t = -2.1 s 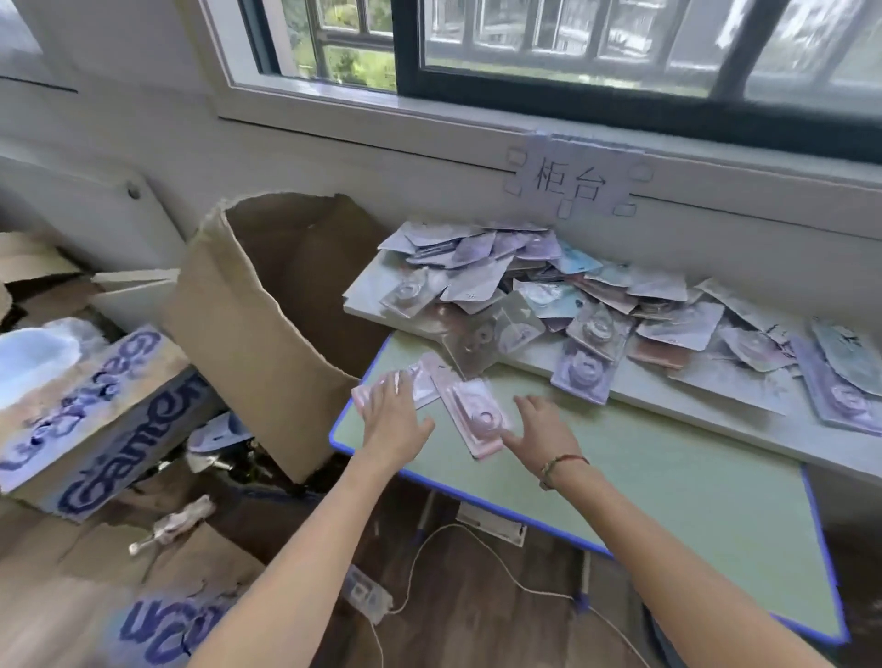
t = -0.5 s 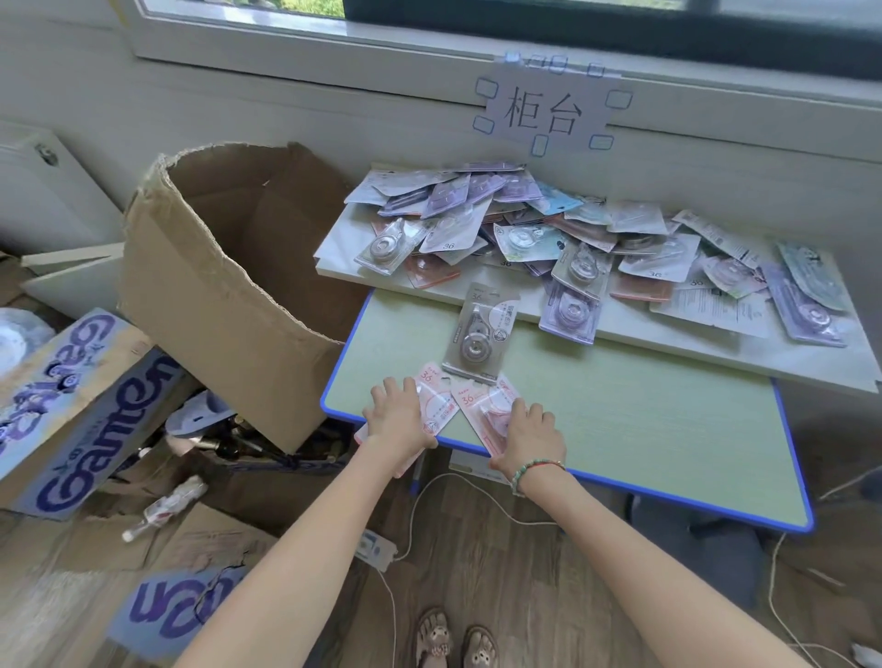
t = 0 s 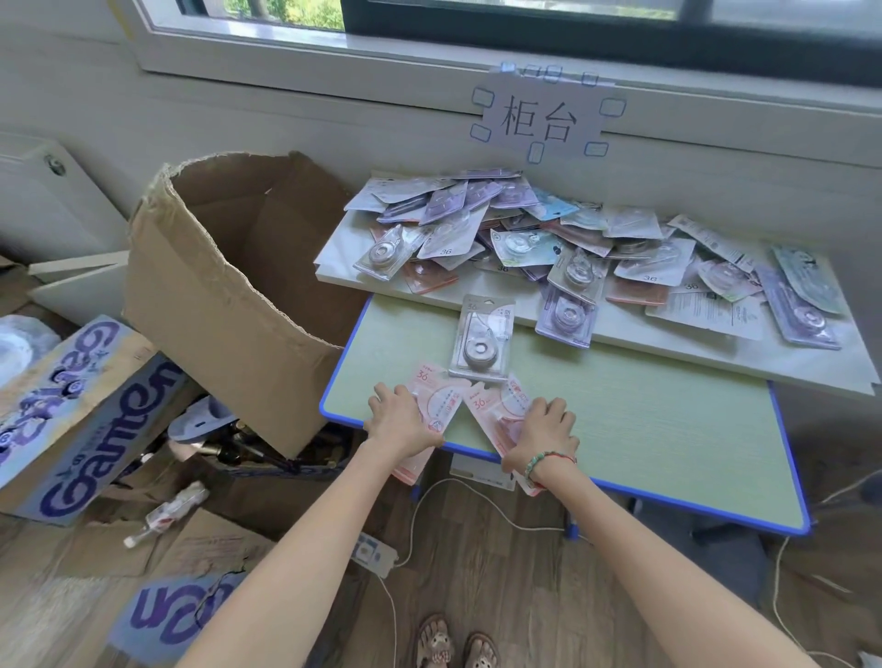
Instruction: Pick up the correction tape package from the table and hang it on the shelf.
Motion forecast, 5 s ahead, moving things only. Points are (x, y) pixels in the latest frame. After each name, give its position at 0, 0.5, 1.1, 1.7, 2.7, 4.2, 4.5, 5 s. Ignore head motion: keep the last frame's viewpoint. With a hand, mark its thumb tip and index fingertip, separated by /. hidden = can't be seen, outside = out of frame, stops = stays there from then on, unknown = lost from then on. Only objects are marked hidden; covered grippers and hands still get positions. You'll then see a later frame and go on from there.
pink correction tape package: (425, 419) (477, 372) (667, 360) outside hidden hidden hidden hidden
pink correction tape package: (507, 427) (590, 383) (821, 435) outside hidden hidden hidden hidden
left hand: (443, 437)/(403, 395) (499, 387)/(447, 352) (694, 389)/(628, 320) outside unknown
right hand: (506, 460)/(537, 407) (556, 411)/(639, 363) (750, 445)/outside unknown

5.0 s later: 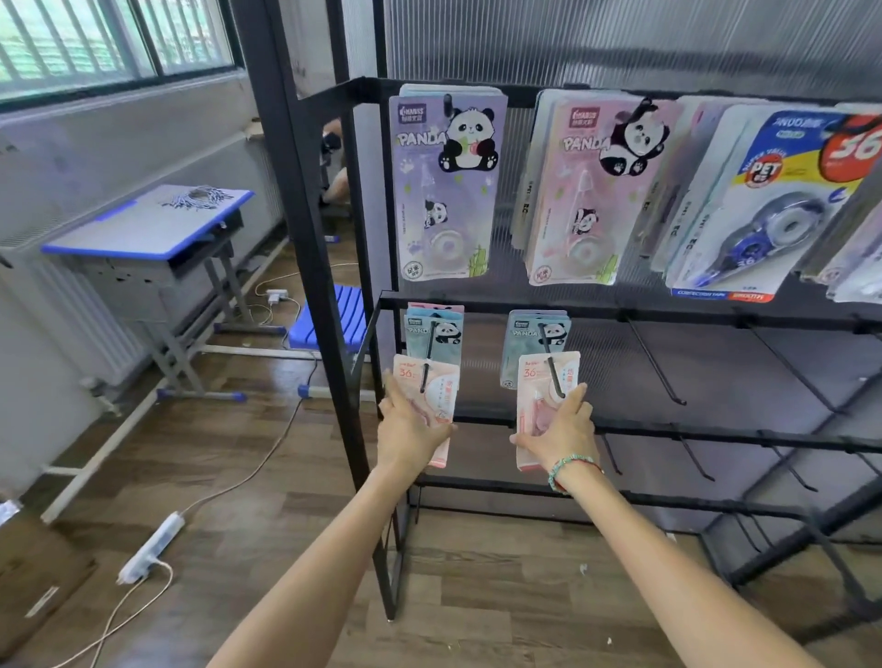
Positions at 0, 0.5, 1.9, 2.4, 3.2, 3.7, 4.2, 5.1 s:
pink correction tape package: (423, 409) (430, 375) (439, 352) stops
pink correction tape package: (547, 408) (539, 378) (529, 357) stops
left hand: (454, 423)/(386, 367) (457, 386)/(406, 342) (422, 469)/(369, 407) outside unknown
right hand: (510, 434)/(585, 381) (507, 399)/(573, 354) (477, 468)/(516, 400) (126, 636)/(147, 536) unknown

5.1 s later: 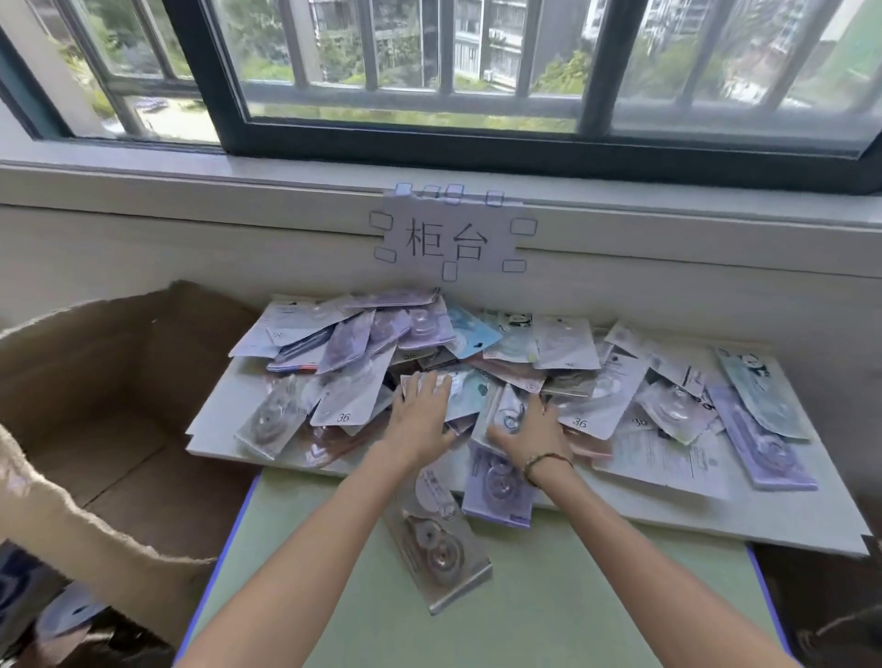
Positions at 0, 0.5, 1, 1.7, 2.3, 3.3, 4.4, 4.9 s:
teal panda correction tape package: (458, 393) (463, 407) (457, 418) (454, 409) (594, 490) hidden hidden hidden
olive-gray correction tape package: (507, 419) (522, 437) (518, 441) (551, 433) (793, 598) hidden hidden hidden
left hand: (458, 423)/(445, 369) (470, 447)/(441, 394) (465, 464)/(429, 392) (487, 446)/(407, 391) (640, 544)/(533, 434) unknown
right hand: (490, 425)/(527, 400) (496, 452)/(533, 428) (493, 471)/(539, 421) (525, 473)/(577, 409) (713, 605)/(875, 589) unknown

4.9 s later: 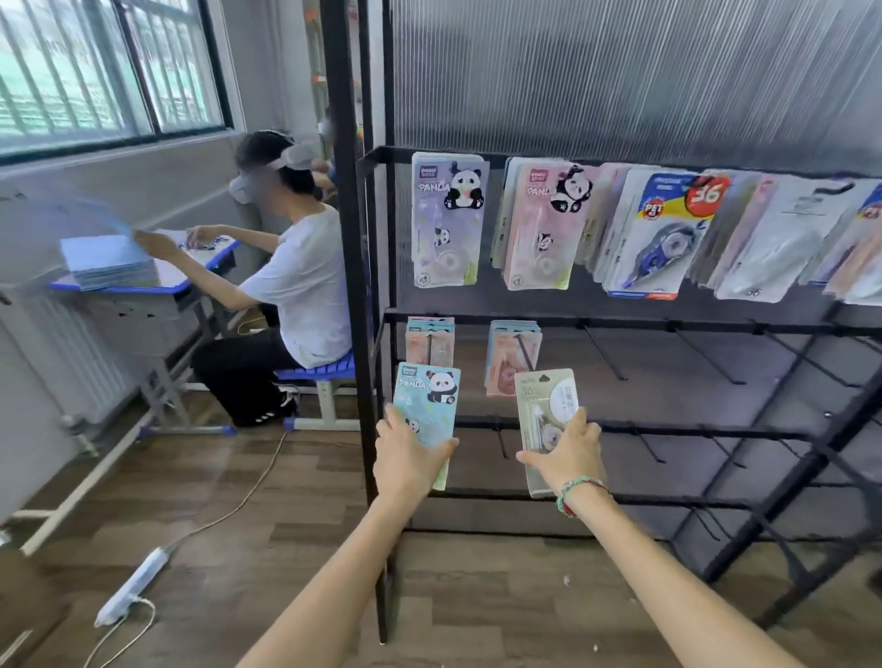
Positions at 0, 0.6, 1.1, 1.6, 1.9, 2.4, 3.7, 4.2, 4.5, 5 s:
teal panda correction tape package: (425, 421) (427, 419) (429, 396) (429, 373) (429, 370) (430, 363) hidden hidden hidden hidden
olive-gray correction tape package: (549, 428) (540, 419) (526, 397) (517, 375) (520, 373) (516, 364) hidden hidden hidden hidden
left hand: (458, 439)/(395, 408) (458, 434)/(387, 398) (458, 413)/(403, 382) (454, 388)/(411, 357) (457, 387)/(405, 354) (457, 399)/(393, 363) unknown
right hand: (515, 454)/(577, 411) (512, 445)/(564, 400) (495, 420)/(545, 379) (489, 396)/(531, 366) (493, 398)/(539, 362) (497, 403)/(548, 367) outside unknown

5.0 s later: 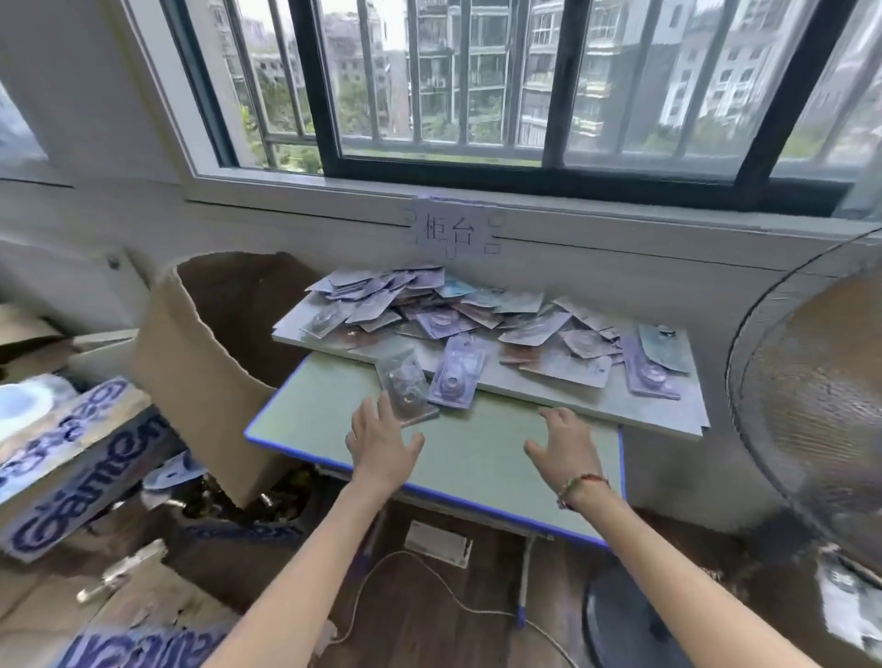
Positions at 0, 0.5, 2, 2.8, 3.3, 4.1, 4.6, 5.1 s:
olive-gray correction tape package: (407, 387) (405, 383) (412, 375) (509, 402) outside hidden hidden hidden
purple correction tape package: (458, 372) (456, 372) (479, 374) (615, 446) outside hidden hidden hidden
left hand: (419, 428)/(378, 390) (417, 386)/(391, 361) (428, 388)/(391, 349) (530, 428)/(492, 358) outside/(782, 629) unknown
right hand: (527, 440)/(541, 409) (453, 379)/(479, 363) (463, 393)/(506, 356) (568, 454)/(672, 444) unknown

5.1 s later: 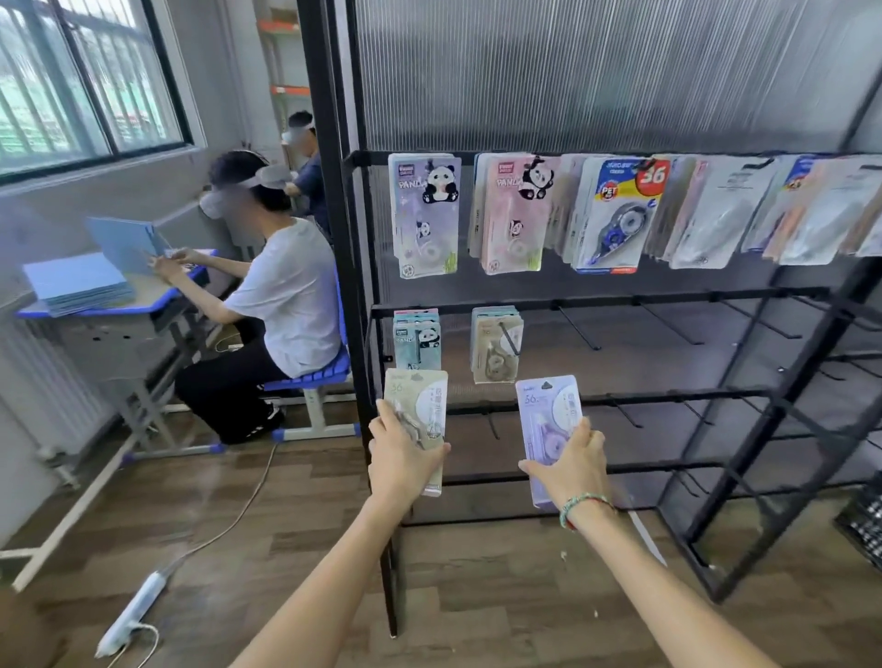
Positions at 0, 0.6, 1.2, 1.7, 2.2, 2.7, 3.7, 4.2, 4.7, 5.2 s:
olive-gray correction tape package: (415, 427) (419, 404) (423, 401) (420, 371) (419, 363) (423, 358) hidden hidden hidden hidden
purple correction tape package: (551, 438) (533, 395) (527, 392) (506, 367) (504, 358) (501, 352) hidden hidden hidden hidden
left hand: (449, 444)/(382, 401) (450, 417)/(391, 388) (453, 413)/(386, 377) (445, 386)/(394, 348) (445, 381)/(395, 342) (446, 391)/(391, 357) outside unknown
right hand: (520, 462)/(584, 417) (508, 420)/(553, 377) (502, 419)/(549, 371) (480, 390)/(528, 354) (482, 384)/(528, 346) (488, 395)/(531, 361) outside unknown

